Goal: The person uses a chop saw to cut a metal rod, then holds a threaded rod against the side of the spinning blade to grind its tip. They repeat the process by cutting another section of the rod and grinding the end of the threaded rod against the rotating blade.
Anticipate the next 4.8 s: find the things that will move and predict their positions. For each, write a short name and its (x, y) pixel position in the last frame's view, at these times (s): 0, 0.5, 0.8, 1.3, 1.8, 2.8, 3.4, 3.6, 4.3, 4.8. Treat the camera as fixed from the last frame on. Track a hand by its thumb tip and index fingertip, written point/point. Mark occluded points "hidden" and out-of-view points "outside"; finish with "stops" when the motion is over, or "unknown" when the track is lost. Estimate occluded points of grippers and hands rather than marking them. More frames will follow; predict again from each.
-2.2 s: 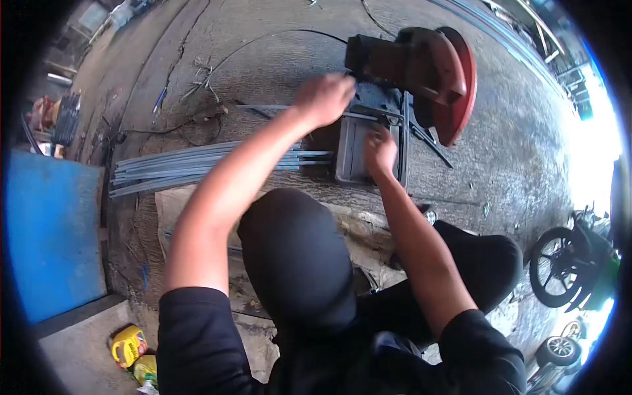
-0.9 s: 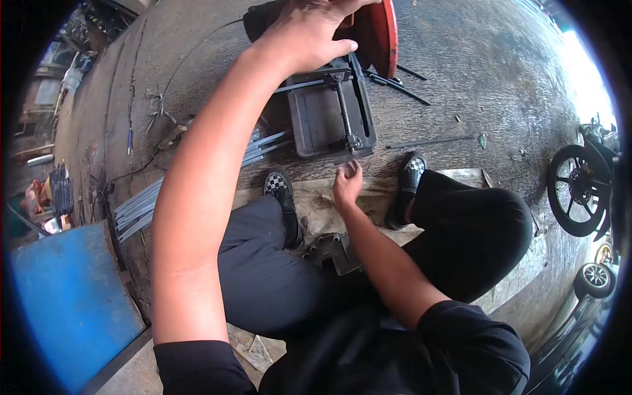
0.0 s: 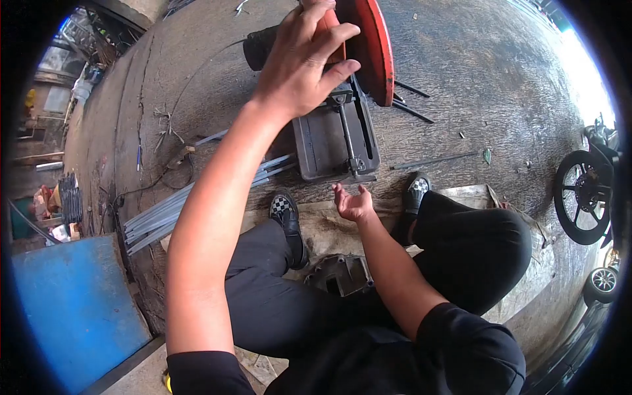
light gray metal rod: (219, 135) (219, 135) (219, 135) (219, 135) (219, 135) (273, 109) (290, 106) (293, 107) (305, 101) (327, 99)
left hand: (357, 64)/(356, 22) (386, 181)/(384, 180) (373, 176)/(370, 173) (323, 169)/(317, 178) (321, 163)/(319, 179) (255, 121)/(262, 121) (267, 116)/(278, 119) (271, 116)/(279, 121) (277, 111)/(280, 117) (276, 109)/(280, 115)
right hand: (357, 182)/(339, 183) (355, 167)/(362, 164) (362, 167)/(362, 164) (340, 195)/(343, 190) (327, 210)/(332, 205) (319, 206)/(324, 204) (327, 209)/(328, 209) (352, 191)/(368, 185) (354, 188)/(365, 185) (445, 120)/(451, 123)

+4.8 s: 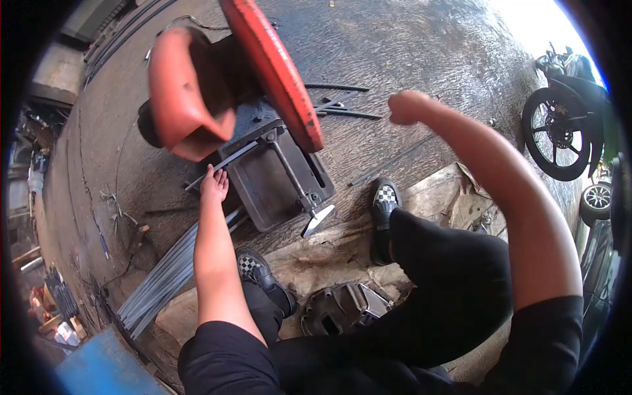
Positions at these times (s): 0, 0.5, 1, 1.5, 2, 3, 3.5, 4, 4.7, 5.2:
light gray metal rod: (252, 146) (288, 125) (283, 128) stops
dark threaded rod: (391, 162) (394, 156) (388, 117) (354, 107) (348, 102) stops
left hand: (208, 164)/(215, 167) (207, 167)/(211, 170) (212, 162)/(218, 159) (214, 160)/(219, 156) (233, 148)/(238, 144) (235, 152)/(238, 148) (235, 157)/(238, 153) (251, 154)/(253, 150) (261, 153)/(262, 149) (262, 159)/(264, 154)
right hand: (394, 120)/(402, 121) (405, 141)/(419, 145) (399, 109)/(399, 110) (368, 101)/(371, 103) (358, 94)/(363, 97) (363, 92)/(360, 93) (359, 94)/(357, 96) stops

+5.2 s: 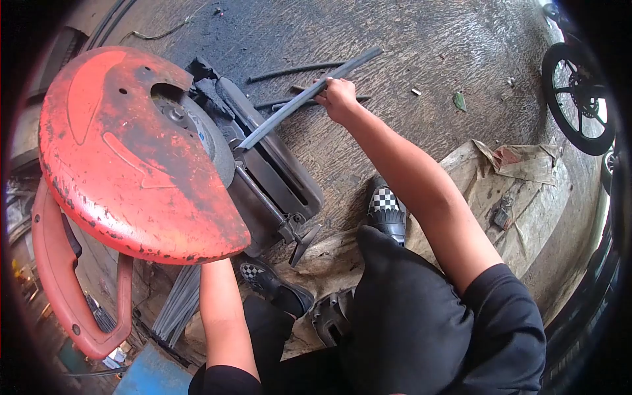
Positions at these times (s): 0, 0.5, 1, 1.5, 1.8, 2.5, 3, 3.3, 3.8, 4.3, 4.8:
red chop saw: (146, 170) (146, 170) (146, 170) (146, 170) (146, 170) (215, 184) (216, 185) (215, 184) (219, 184) stops
left hand: (230, 188)/(232, 180) (229, 200)/(230, 193) (243, 198)/(244, 191) (227, 234)/(226, 234) unknown

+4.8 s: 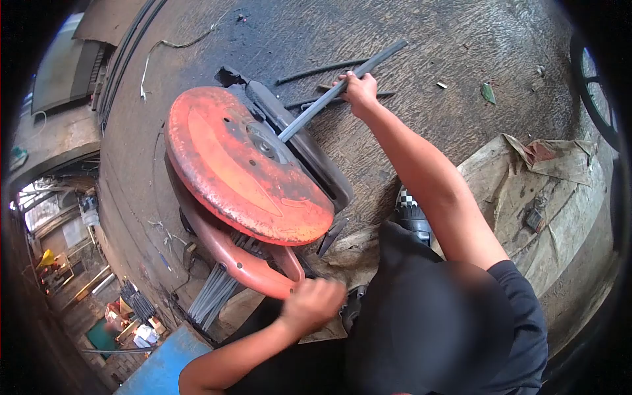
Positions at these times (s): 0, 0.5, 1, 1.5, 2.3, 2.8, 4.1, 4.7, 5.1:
left hand: (331, 295)/(333, 287) (331, 239)/(351, 236) (325, 238)/(326, 232) (333, 246)/(335, 244) (332, 237)/(332, 232) (336, 228)/(327, 231) (309, 278)/(299, 288) (312, 282)/(304, 282) (313, 280)/(304, 285)

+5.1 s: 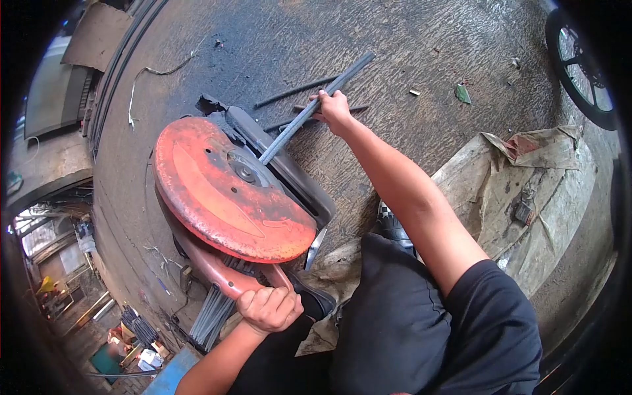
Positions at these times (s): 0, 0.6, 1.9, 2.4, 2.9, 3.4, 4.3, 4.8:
red chop saw: (233, 199) (229, 205) (199, 234) (194, 233) (202, 196) (198, 194) (191, 174) (196, 187)
dark threaded rod: (316, 103) (357, 116) (350, 150) stops
left hand: (296, 294)/(289, 300) (293, 298)/(285, 303) (143, 335)/(145, 314) (145, 331)/(150, 312) (143, 293)/(124, 259) (136, 290)/(110, 264) (101, 249)/(112, 234) (126, 279)/(128, 258)
right hand: (321, 90)/(321, 94) (367, 104)/(366, 110) (304, 253)/(306, 254) (306, 252)/(307, 253) (303, 246)/(304, 246) (303, 252)/(304, 251) (345, 227)/(344, 217) (147, 256)/(137, 213)

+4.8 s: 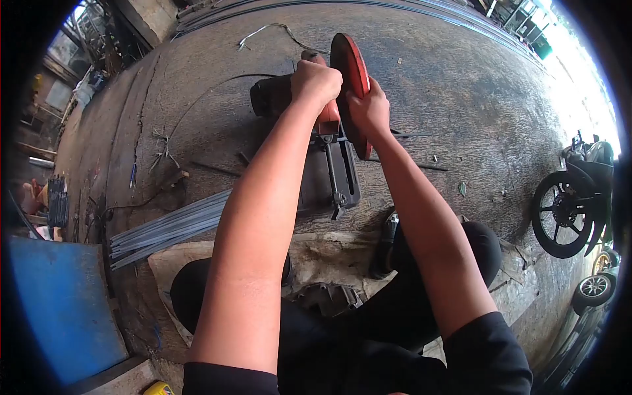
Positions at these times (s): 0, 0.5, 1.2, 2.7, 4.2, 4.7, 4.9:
red chop saw: (331, 109) (332, 119) (330, 124) (328, 130) stops
left hand: (329, 79)/(317, 79) (337, 131)/(314, 110) (339, 162)/(316, 135) (338, 173)/(316, 147) (338, 178)/(318, 152) stops
right hand: (348, 91)/(363, 78) (355, 132)/(373, 112) (354, 153)/(370, 135) (352, 165)/(368, 148) (351, 168)/(366, 152) stops

